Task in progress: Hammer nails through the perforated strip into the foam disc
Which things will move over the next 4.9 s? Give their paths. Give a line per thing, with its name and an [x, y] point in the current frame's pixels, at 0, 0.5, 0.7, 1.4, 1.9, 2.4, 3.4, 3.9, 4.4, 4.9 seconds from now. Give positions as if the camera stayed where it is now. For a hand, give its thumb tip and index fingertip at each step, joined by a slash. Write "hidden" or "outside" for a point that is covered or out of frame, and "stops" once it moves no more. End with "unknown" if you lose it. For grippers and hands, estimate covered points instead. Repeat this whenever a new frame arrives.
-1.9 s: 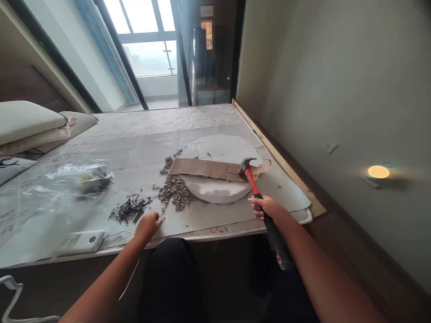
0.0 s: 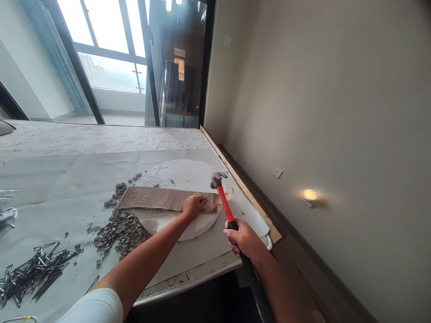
claw hammer with red and black handle: [236, 232] [234, 231] [231, 236] [229, 235] [226, 235] [232, 235] [227, 234] [230, 236] [227, 238] [226, 235]
right hand: [224, 231]/[227, 229] [220, 231]/[224, 228] [220, 235]/[223, 231] [220, 236]/[222, 231] [217, 240]/[219, 233] [220, 237]/[222, 231] [219, 240]/[219, 233] stops

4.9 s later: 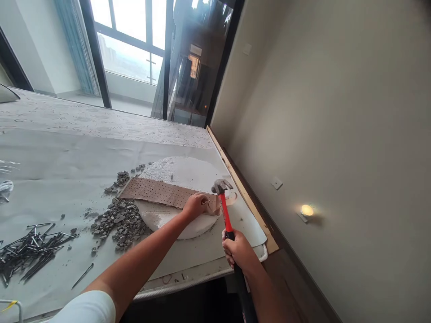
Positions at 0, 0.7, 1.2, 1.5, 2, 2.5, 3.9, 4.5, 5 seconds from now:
claw hammer with red and black handle: [231, 240] [232, 256] [232, 250] [238, 241] [249, 239] [249, 241] [248, 245] [244, 238] [236, 240]
dark metal nail: hidden hidden [93, 258] [163, 215] [214, 199] [214, 199] [215, 204] stops
left hand: [205, 203]/[207, 205] [105, 243]/[108, 243] [95, 263]/[96, 266] [167, 218]/[162, 224] [218, 197]/[210, 203] [216, 196]/[211, 203] [216, 201]/[212, 208] stops
right hand: [223, 246]/[224, 239] [222, 255]/[223, 248] [224, 249]/[224, 243] [230, 240]/[229, 234] [240, 239]/[241, 233] [241, 242]/[242, 236] [239, 244]/[238, 238] [235, 242]/[234, 234] [231, 244]/[230, 237]

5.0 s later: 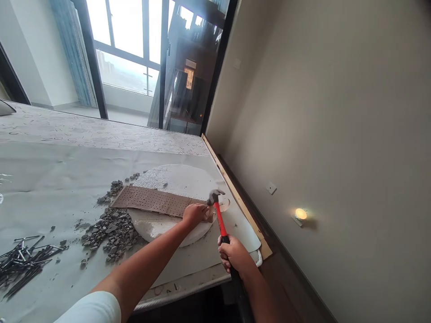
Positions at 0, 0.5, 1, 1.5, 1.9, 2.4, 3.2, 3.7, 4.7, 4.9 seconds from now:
claw hammer with red and black handle: [227, 245] [228, 242] [222, 247] [222, 243] [224, 243] [224, 238] [217, 235] [208, 250] [215, 240] [212, 255]
left hand: [208, 208]/[204, 216] [207, 209]/[204, 216] [207, 211]/[204, 216] [207, 211]/[204, 217] [197, 215]/[197, 219] [193, 225]/[195, 226] stops
right hand: [221, 250]/[221, 243] [220, 249]/[221, 243] [220, 252]/[219, 246] [219, 252]/[219, 246] [221, 250]/[221, 244] [222, 242]/[222, 235] [224, 237]/[225, 230] [221, 249]/[220, 241] [221, 246]/[221, 238] [219, 254]/[219, 246]

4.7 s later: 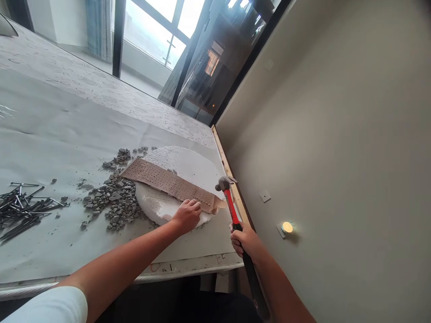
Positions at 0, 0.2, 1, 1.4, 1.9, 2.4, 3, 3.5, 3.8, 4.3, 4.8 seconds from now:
claw hammer with red and black handle: [240, 234] [230, 246] [189, 243] [174, 243] [179, 249] stops
left hand: [198, 215]/[199, 215] [198, 215]/[200, 216] [175, 199]/[182, 198] [157, 203]/[163, 200] [174, 219]/[180, 217] [181, 219]/[187, 215] [177, 210]/[186, 198] [174, 212]/[183, 198] [173, 213]/[182, 200] [177, 207]/[184, 197] [183, 208]/[184, 210]
right hand: [231, 239]/[231, 232] [226, 246]/[225, 239] [196, 258]/[194, 249] [182, 254]/[179, 248] [181, 245]/[181, 245] [200, 205]/[196, 206] [187, 196]/[187, 195] [185, 198]/[185, 196] [186, 194]/[186, 191] [192, 188]/[191, 188] [195, 196]/[192, 197]

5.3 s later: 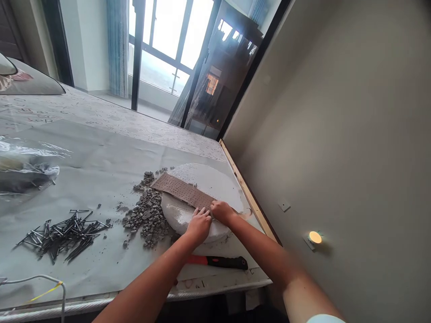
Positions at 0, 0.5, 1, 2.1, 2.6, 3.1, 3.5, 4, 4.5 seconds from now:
left hand: [210, 221]/[213, 221] [210, 223]/[213, 222] [216, 225]/[220, 224] [217, 224]/[220, 224] [227, 229]/[230, 229] [227, 229]/[231, 230] [228, 230]/[232, 231] [228, 229]/[232, 231] [228, 224]/[229, 229]
right hand: [215, 210]/[214, 211] [216, 209]/[214, 209] [229, 217]/[229, 219] [236, 214]/[232, 213] [230, 212]/[229, 213] [227, 216]/[228, 215] unknown

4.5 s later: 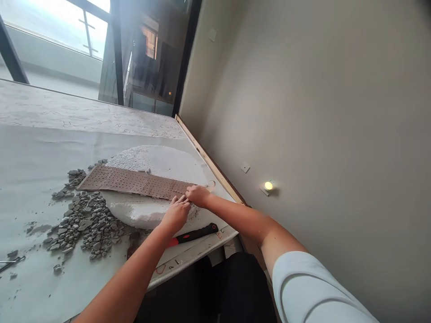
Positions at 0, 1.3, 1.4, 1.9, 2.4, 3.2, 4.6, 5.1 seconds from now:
left hand: [189, 208]/[192, 211] [188, 208]/[192, 209] [184, 201]/[188, 203] [179, 196]/[180, 204] [185, 212]/[187, 213] [183, 211]/[187, 211] [176, 208]/[179, 211] [171, 209]/[175, 208]
right hand: [190, 197]/[189, 197] [192, 186]/[191, 187] [192, 189]/[191, 190] [186, 190]/[184, 191] [189, 198]/[187, 199] [189, 199]/[187, 195] [186, 198]/[185, 199] [184, 199]/[181, 199]

